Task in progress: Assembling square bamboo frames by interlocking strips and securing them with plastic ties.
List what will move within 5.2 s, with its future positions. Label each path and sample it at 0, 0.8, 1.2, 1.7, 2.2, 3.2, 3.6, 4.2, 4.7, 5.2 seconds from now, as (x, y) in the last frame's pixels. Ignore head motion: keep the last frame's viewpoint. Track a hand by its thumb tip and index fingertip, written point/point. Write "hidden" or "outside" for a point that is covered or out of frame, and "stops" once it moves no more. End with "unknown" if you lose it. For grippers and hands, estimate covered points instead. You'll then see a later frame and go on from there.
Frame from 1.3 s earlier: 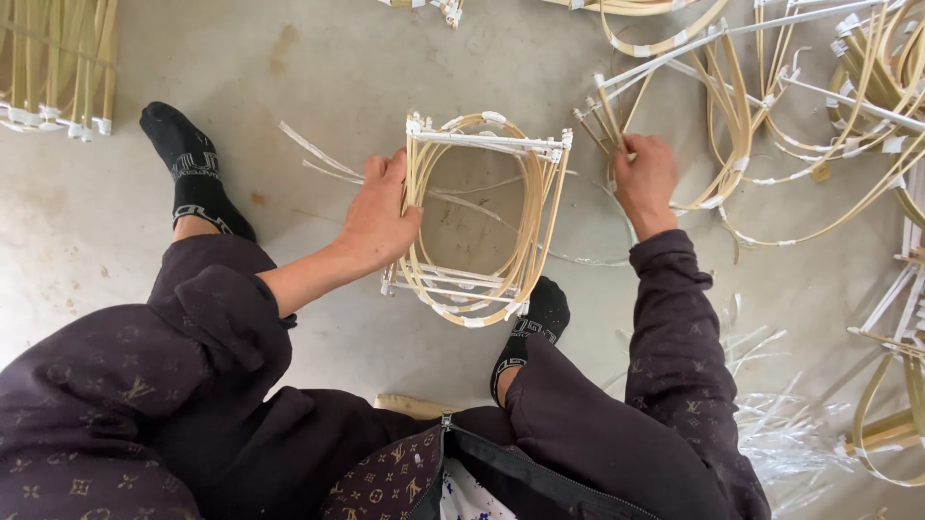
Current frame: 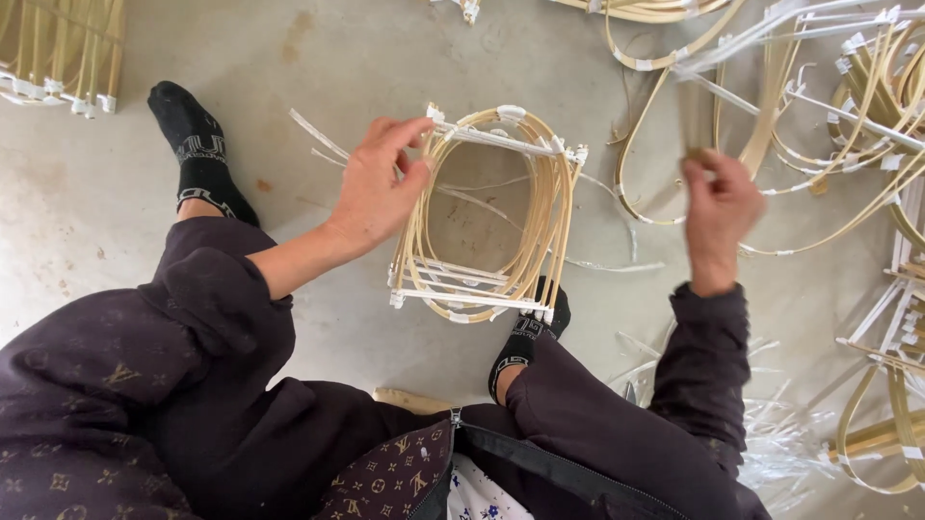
U-shaped bamboo frame with white crossbar: (737, 101) (577, 188) (591, 180) (514, 221) (502, 218) stops
white plastic tie strip: (451, 189) (451, 189) (451, 189) (451, 189) (451, 189) (398, 201) (384, 198) (399, 214) (341, 186) (397, 224)
left hand: (430, 167)/(436, 123) (469, 169)/(471, 98) (473, 177)/(485, 128) (444, 207)/(438, 143) (401, 162)/(410, 169) (393, 206)/(400, 198) (381, 198)/(385, 189) (377, 217)/(382, 213) (287, 179)/(304, 162) (418, 231)/(438, 225)
right hand: (691, 167)/(694, 160) (625, 308)/(624, 292) (664, 253)/(651, 242) (590, 254)/(588, 231) (578, 231)/(553, 215) (517, 278)/(509, 245) (472, 226)/(473, 210) (481, 206)/(481, 195) (486, 225)/(477, 210) (478, 221)/(471, 221)

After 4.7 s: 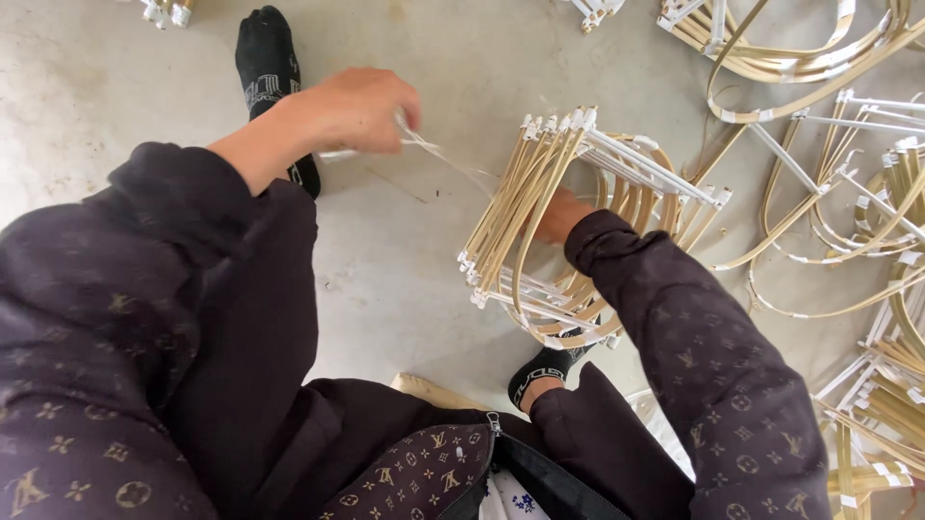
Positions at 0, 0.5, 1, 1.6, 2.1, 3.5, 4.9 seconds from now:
white plastic tie strip: (441, 156) (549, 218) (567, 227) (592, 222) (589, 249) (639, 216) (580, 206)
left hand: (369, 132)/(389, 118) (520, 223)/(539, 223) (544, 204)/(557, 203) (566, 226)/(555, 235) (554, 261)/(580, 259) (554, 202)/(545, 217) (520, 191)/(514, 182)
right hand: (532, 225)/(524, 209) (569, 227)/(554, 224) (556, 252)/(545, 235) (584, 230)/(588, 200) (566, 235)/(555, 234) (598, 204)/(581, 199) (535, 182)/(531, 180)

